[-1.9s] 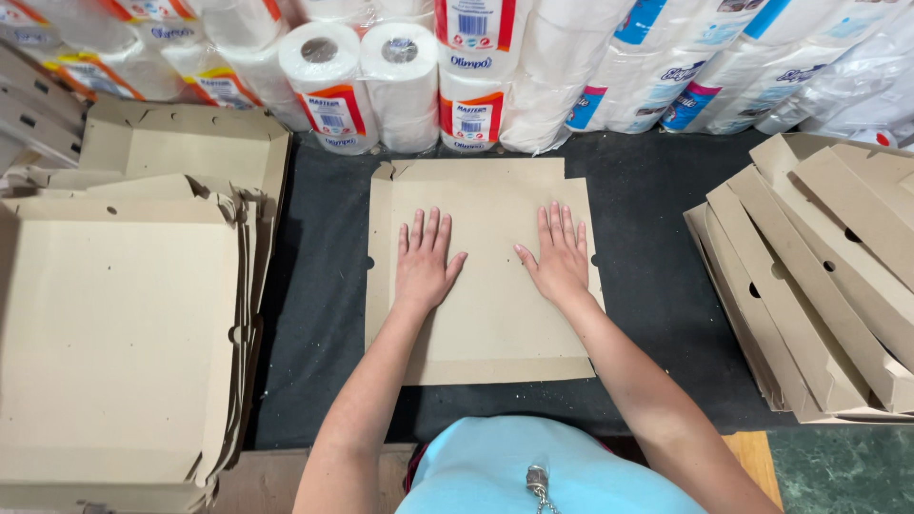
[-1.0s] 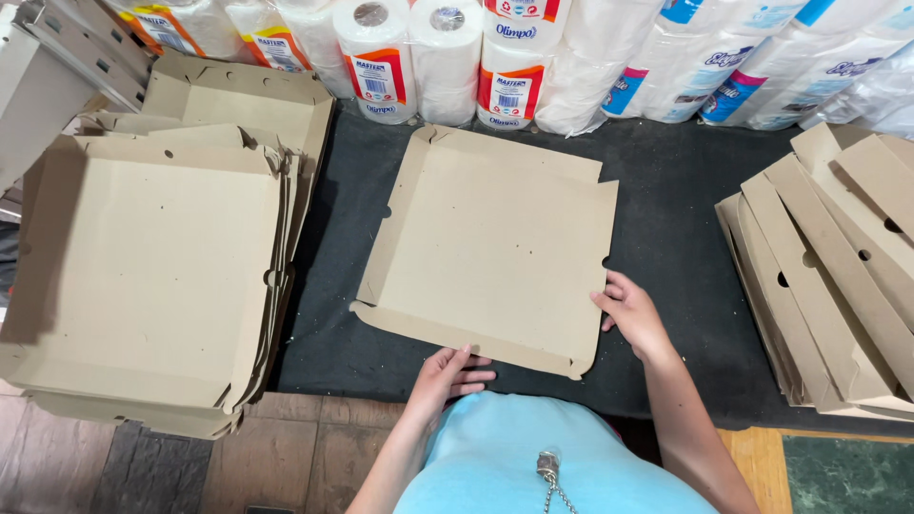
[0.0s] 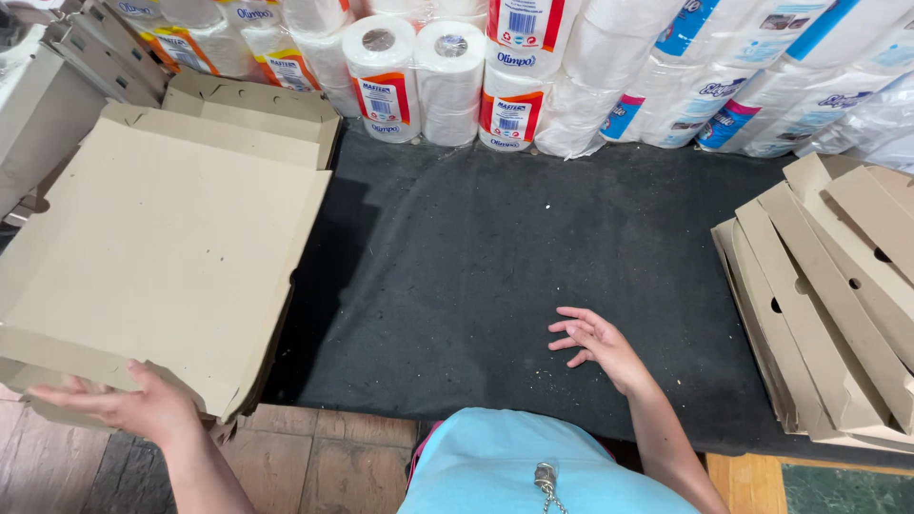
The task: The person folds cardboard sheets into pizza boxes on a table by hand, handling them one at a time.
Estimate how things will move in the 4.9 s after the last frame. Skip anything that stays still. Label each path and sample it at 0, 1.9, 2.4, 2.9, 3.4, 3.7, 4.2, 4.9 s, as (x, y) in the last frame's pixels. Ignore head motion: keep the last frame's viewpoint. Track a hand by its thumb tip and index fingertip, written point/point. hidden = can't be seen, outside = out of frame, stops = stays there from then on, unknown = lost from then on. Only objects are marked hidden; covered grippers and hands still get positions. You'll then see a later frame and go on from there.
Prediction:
brown cardboard pizza box tray: (160, 264) (179, 268) stops
brown cardboard pizza box tray: (885, 217) hidden (547, 238) (544, 232) (545, 233) (546, 232) (550, 235) (546, 272)
left hand: (127, 376)/(31, 397) (377, 350)/(333, 290) (510, 373)/(504, 340) (535, 363)/(542, 316) (536, 363)/(543, 314) (537, 363)/(543, 315) (526, 351)/(537, 308) (508, 370)/(506, 357)

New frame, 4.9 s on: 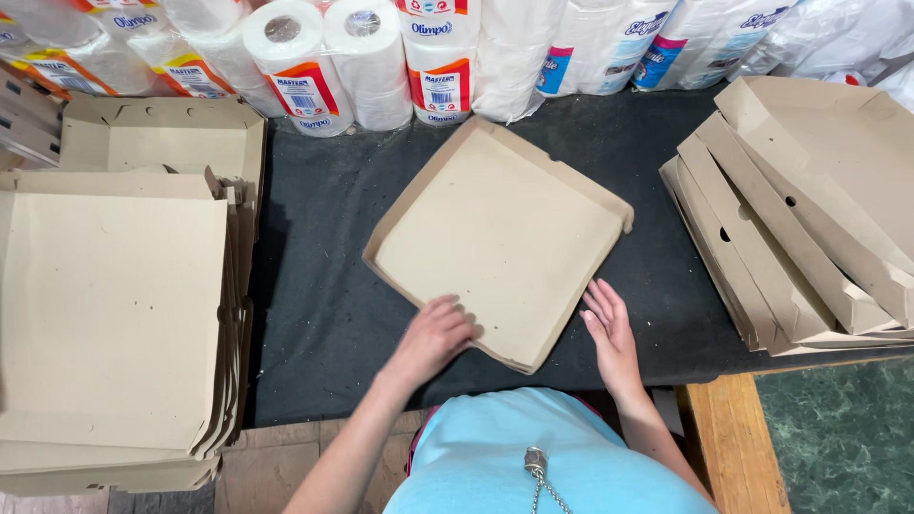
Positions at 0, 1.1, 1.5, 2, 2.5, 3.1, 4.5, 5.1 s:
brown cardboard pizza box tray: (498, 243) (475, 214) (479, 218) (486, 219) (475, 220) (476, 219) (487, 225) (481, 214)
left hand: (477, 347)/(473, 335) (518, 308)/(538, 301) (472, 284)/(502, 259) (387, 279)/(398, 274) (520, 318)/(519, 313) (529, 302)/(526, 302) (510, 326)/(499, 316) (529, 297)/(515, 277)
right hand: (590, 315)/(602, 283) (570, 306)/(565, 304) (595, 315)/(591, 311) (599, 316)/(625, 284) (576, 296)/(580, 269) (566, 312)/(565, 310) (561, 313)/(582, 270) (577, 312)/(581, 306)

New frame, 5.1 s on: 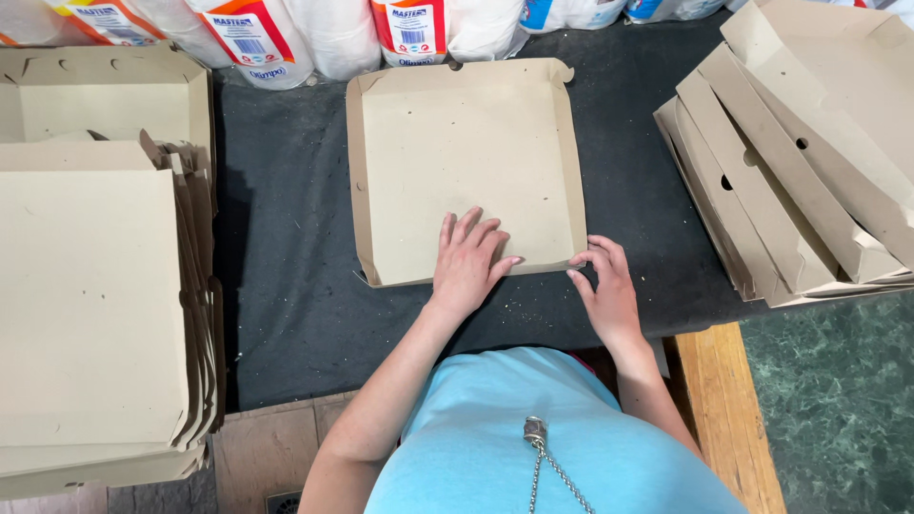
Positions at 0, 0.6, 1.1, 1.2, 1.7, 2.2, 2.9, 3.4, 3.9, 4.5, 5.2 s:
brown cardboard pizza box tray: (466, 171) (469, 184) (466, 186) (466, 187) (469, 190) (466, 189) (466, 189) (450, 165) (95, 228) (68, 296) (68, 296)
brown cardboard pizza box tray: (848, 94) (848, 94) (848, 94) (848, 94) (848, 94) (848, 94) (848, 94) (848, 94) (848, 94) (848, 94) (867, 121)
left hand: (521, 259)/(505, 238) (510, 295)/(507, 257) (426, 255)/(393, 211) (424, 245)/(393, 200) (438, 153)/(406, 110) (433, 126)/(405, 89) (421, 324)/(419, 301) (432, 325)/(428, 318) (172, 396)/(156, 388) (154, 351)/(88, 342) (287, 302)/(247, 261)
right hand: (572, 273)/(577, 266) (602, 268)/(595, 259) (519, 241)/(538, 194) (518, 231)/(540, 181) (490, 149)/(521, 103) (481, 121)/(516, 78) (569, 213)/(590, 190) (556, 242)/(564, 214) (481, 298)/(459, 286) (511, 294)/(492, 278) (891, 223)/(877, 279)

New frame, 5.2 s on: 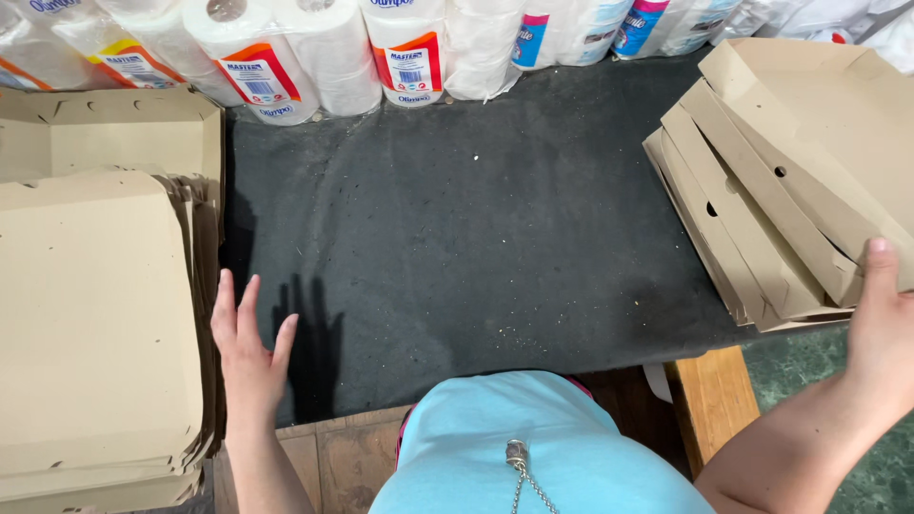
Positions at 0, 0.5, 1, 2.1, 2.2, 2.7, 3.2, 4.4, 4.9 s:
brown cardboard pizza box tray: (835, 143) (856, 145) hidden (473, 190) (472, 187) (471, 187) (476, 191) (458, 200) (462, 201)
left hand: (287, 319)/(251, 280) (318, 309)/(291, 270) (375, 314)/(326, 271) (479, 303)/(486, 288) (488, 309)/(502, 283) (489, 312)/(498, 275) (387, 246)/(406, 224) (522, 302)/(525, 296) (518, 302)/(525, 295)
right hand: (873, 240)/(866, 295) (892, 208)/(907, 225) unknown

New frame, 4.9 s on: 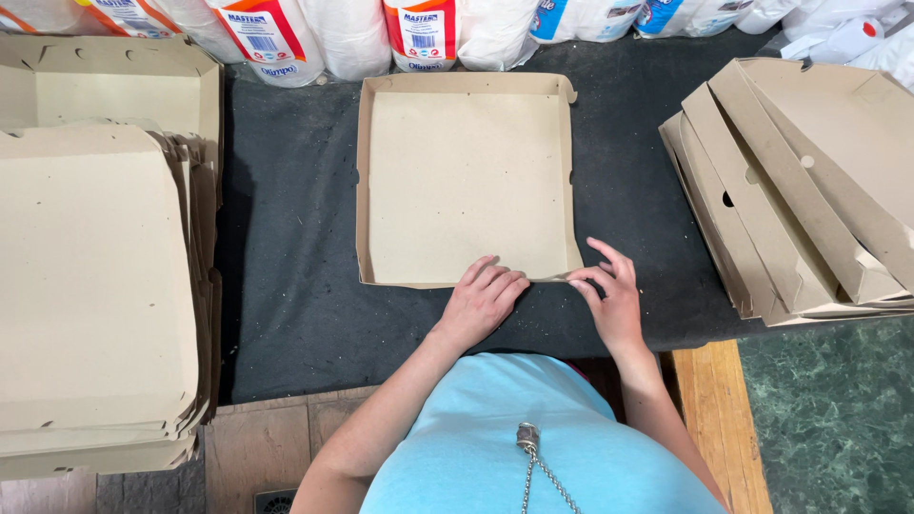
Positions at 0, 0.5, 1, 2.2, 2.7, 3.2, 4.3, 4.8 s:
brown cardboard pizza box tray: (467, 181) (480, 190) (495, 210) (465, 191) (480, 191) (462, 206) (462, 196) (468, 202)
left hand: (518, 288)/(526, 282) (364, 204)/(370, 197) (479, 310)/(462, 303) (502, 283)/(491, 284) (367, 233)/(385, 213) (466, 318)/(460, 296) (512, 297)/(509, 285) (507, 311)/(516, 268)
right hand: (571, 281)/(570, 279) (606, 274)/(606, 275) (584, 278)/(602, 240) (588, 283)/(586, 282) (623, 260)/(631, 237) (606, 265)/(617, 236) (571, 294)/(571, 293) (513, 265)/(507, 243)

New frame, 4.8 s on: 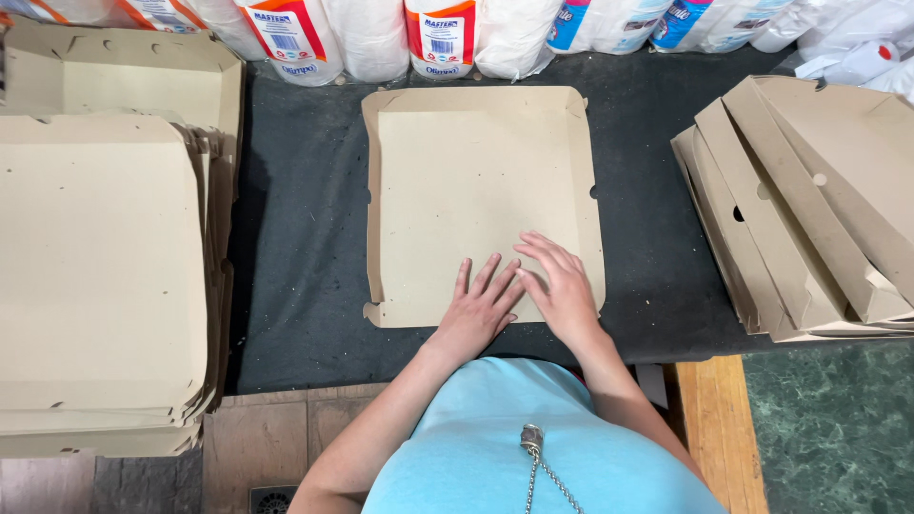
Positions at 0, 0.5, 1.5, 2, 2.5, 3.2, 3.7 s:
brown cardboard pizza box tray: (483, 206) (476, 204) (477, 205) (472, 207) (463, 208) (136, 222) (79, 282)
left hand: (516, 315)/(526, 273) (434, 270)/(406, 220) (459, 140)/(435, 99) (452, 251)/(465, 231) (406, 327)/(420, 349) (124, 379)/(121, 377) (161, 331)/(92, 313)
right hand: (523, 270)/(519, 248) (524, 242)/(555, 199) (501, 127)/(537, 92) (545, 201)/(593, 172) (574, 222)/(586, 195) (503, 255)/(486, 228) (582, 247)/(567, 228)

